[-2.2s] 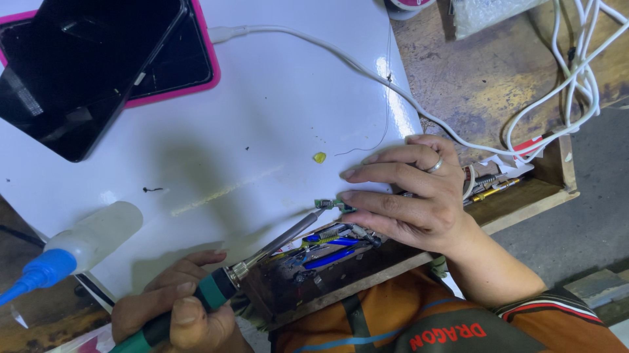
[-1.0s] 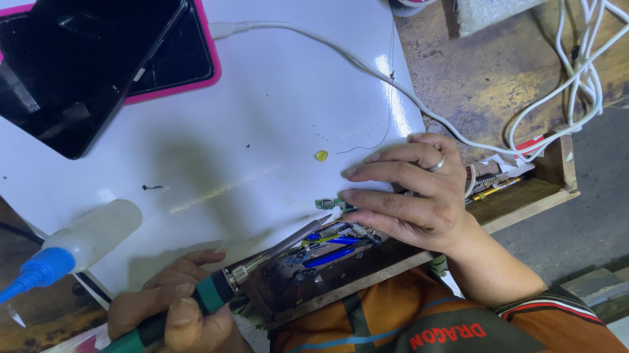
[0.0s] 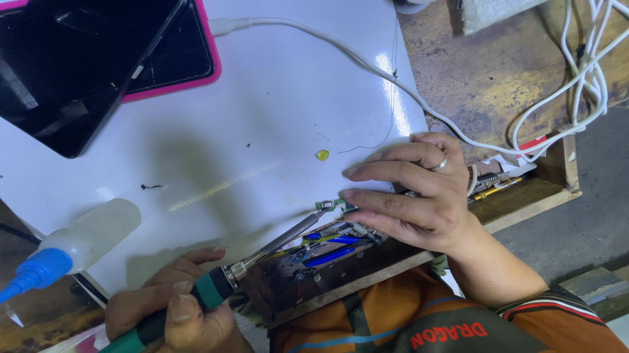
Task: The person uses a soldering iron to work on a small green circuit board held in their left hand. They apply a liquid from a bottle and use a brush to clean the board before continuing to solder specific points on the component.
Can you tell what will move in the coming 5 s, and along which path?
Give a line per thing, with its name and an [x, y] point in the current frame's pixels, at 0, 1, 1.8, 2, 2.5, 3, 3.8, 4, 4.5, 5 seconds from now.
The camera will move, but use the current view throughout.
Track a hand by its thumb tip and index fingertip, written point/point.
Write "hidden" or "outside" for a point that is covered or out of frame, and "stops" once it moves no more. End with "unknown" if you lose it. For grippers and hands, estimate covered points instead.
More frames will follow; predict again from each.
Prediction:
teal-handled soldering iron: [213, 287] [211, 289] [211, 289] [210, 290] [209, 289] [211, 289] [216, 284] [216, 282] [186, 284] [187, 272]
left hand: [178, 289]/[164, 286] [172, 292]/[154, 285] [175, 291]/[162, 285] [182, 289]/[165, 287] [169, 288]/[155, 285] [172, 289]/[153, 284] [176, 284]/[163, 284] [178, 282]/[171, 281] [138, 282]/[144, 274] [145, 281]/[146, 281]
right hand: [345, 220]/[347, 197] [344, 220]/[346, 199] [345, 222]/[346, 198] [344, 221]/[345, 197] [346, 220]/[348, 199] [345, 218]/[347, 197] [346, 219]/[347, 196] [346, 218]/[348, 195] [346, 215]/[348, 193] [359, 223]/[359, 206]

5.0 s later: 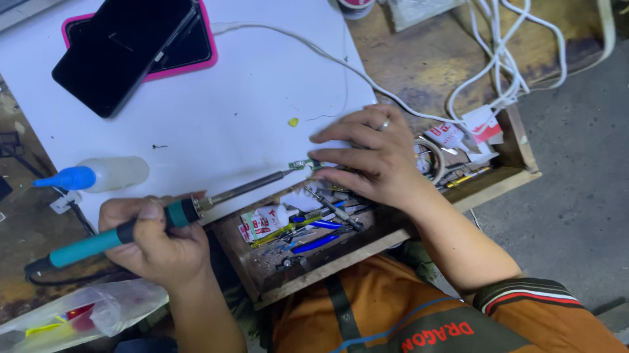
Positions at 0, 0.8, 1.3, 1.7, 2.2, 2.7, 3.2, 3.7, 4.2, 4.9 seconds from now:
teal-handled soldering iron: [183, 212] [164, 199] [188, 204] [189, 203] [175, 220] [193, 207] [207, 222] [179, 205] [208, 215] [229, 233]
small green circuit board: [306, 164] [322, 168] [324, 170] [312, 145] [313, 129] [318, 127] [314, 127] [319, 129] [315, 134] [314, 133]
left hand: [150, 210]/[151, 212] [126, 198]/[129, 210] [155, 202]/[154, 210] [156, 202]/[156, 203] [134, 216]/[136, 217] [168, 209]/[166, 205] [174, 229]/[171, 221] [188, 208]/[185, 208] [176, 218]/[179, 217] [209, 244]/[198, 234]
right hand: [320, 175]/[317, 157] [336, 179]/[335, 159] [340, 185]/[336, 163] [330, 159]/[323, 138] [338, 139]/[331, 124] [336, 146]/[330, 128] [330, 147]/[321, 125] stops

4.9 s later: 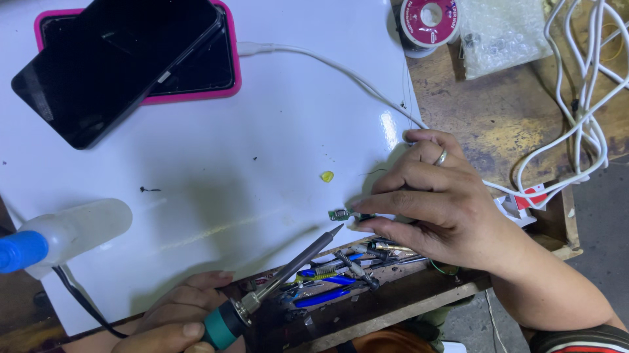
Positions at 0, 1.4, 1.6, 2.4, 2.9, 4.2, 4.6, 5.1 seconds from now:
teal-handled soldering iron: [228, 322] [236, 317] [230, 323] [237, 320] [224, 330] [232, 325] [232, 328] [251, 330]
left hand: [203, 340]/[189, 324] [206, 325]/[192, 321] [206, 336]/[201, 322] [214, 324]/[203, 319] [194, 338]/[184, 326] [206, 342]/[202, 324] [198, 341]/[203, 326] [225, 324]/[221, 328]
right hand: [372, 233]/[361, 209] [370, 234]/[365, 212] [370, 236]/[364, 214] [372, 236]/[364, 213] [372, 236]/[364, 212] [363, 268]/[369, 214] [363, 253]/[351, 200] [363, 257]/[359, 212]

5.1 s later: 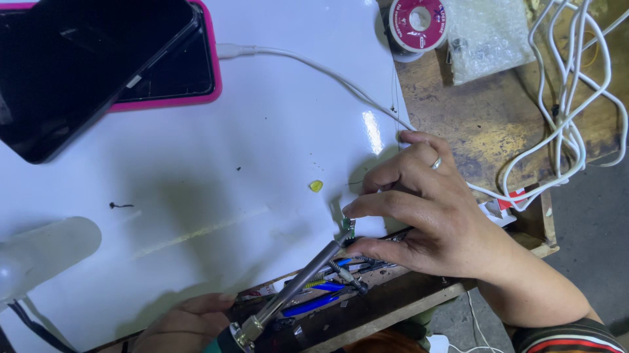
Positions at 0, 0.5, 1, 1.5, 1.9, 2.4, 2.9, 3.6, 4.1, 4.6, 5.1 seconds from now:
teal-handled soldering iron: [236, 339] [245, 339] [243, 337] [241, 337] [242, 334] [240, 335] [242, 332] stops
left hand: [208, 335]/[204, 339] [222, 336]/[213, 341] [219, 333]/[210, 341] [217, 336]/[209, 342] [216, 343]/[211, 341] [206, 346]/[210, 339] [212, 346]/[215, 338] [203, 350]/[211, 340] [209, 350]/[215, 338] [211, 352]/[214, 334] [232, 350]/[211, 334]

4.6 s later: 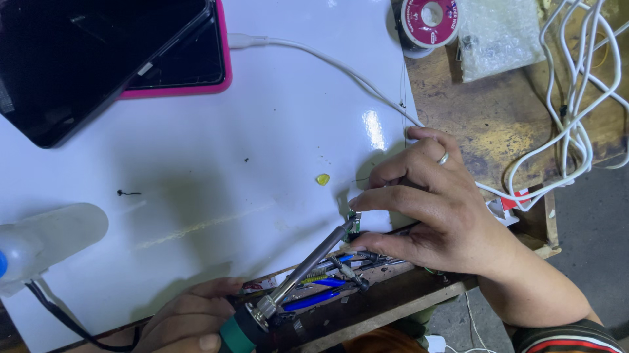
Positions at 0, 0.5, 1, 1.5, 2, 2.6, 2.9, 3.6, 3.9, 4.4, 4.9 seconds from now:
teal-handled soldering iron: [246, 326] [243, 326] [244, 327] [246, 325] [241, 324] [213, 329] [210, 322] [214, 321] [215, 320] [219, 318] [231, 317]
small green circuit board: [354, 224] [353, 224] [355, 223] [356, 223] [354, 220] [362, 225] [367, 231] [366, 231] [364, 230] stops
left hand: [211, 347]/[215, 330] [233, 345]/[213, 330] [215, 346]/[214, 329] [215, 345]/[215, 330] [217, 343]/[209, 329] [183, 338]/[193, 325] [174, 336]/[185, 325] [183, 327]/[192, 319] [181, 331]/[189, 320] [180, 336]/[186, 320] [194, 338]/[194, 317]
right hand: [358, 258]/[357, 207] [360, 258]/[361, 208] [359, 258]/[360, 207] [358, 257]/[362, 206] [359, 254]/[360, 202] [366, 257]/[373, 201] [367, 263]/[379, 207] [365, 265]/[376, 207] [365, 261]/[375, 210] [362, 258]/[370, 209] [363, 260]/[370, 208]

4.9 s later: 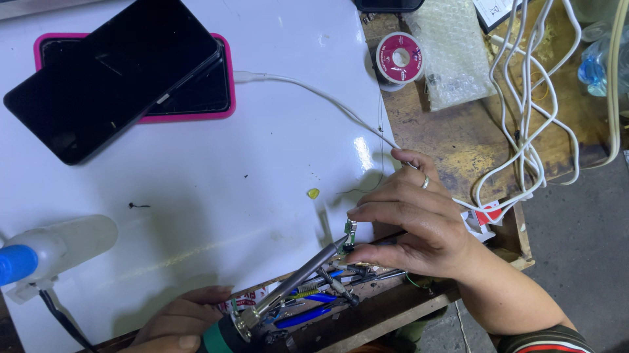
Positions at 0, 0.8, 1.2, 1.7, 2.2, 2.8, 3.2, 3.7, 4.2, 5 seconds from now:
teal-handled soldering iron: [228, 333] [234, 331] [231, 332] [229, 331] [232, 333] [237, 332] stops
left hand: outside/[192, 333] [199, 352]/[201, 329] outside/[197, 331] [194, 351]/[197, 329] [198, 347]/[204, 331] [209, 350]/[206, 332] [206, 349]/[207, 333] [208, 350]/[206, 334] [218, 352]/[216, 337] outside/[210, 340]
right hand: [351, 268]/[356, 219] [351, 267]/[355, 219] [350, 266]/[355, 218] [349, 268]/[353, 219] [346, 267]/[342, 220] stops

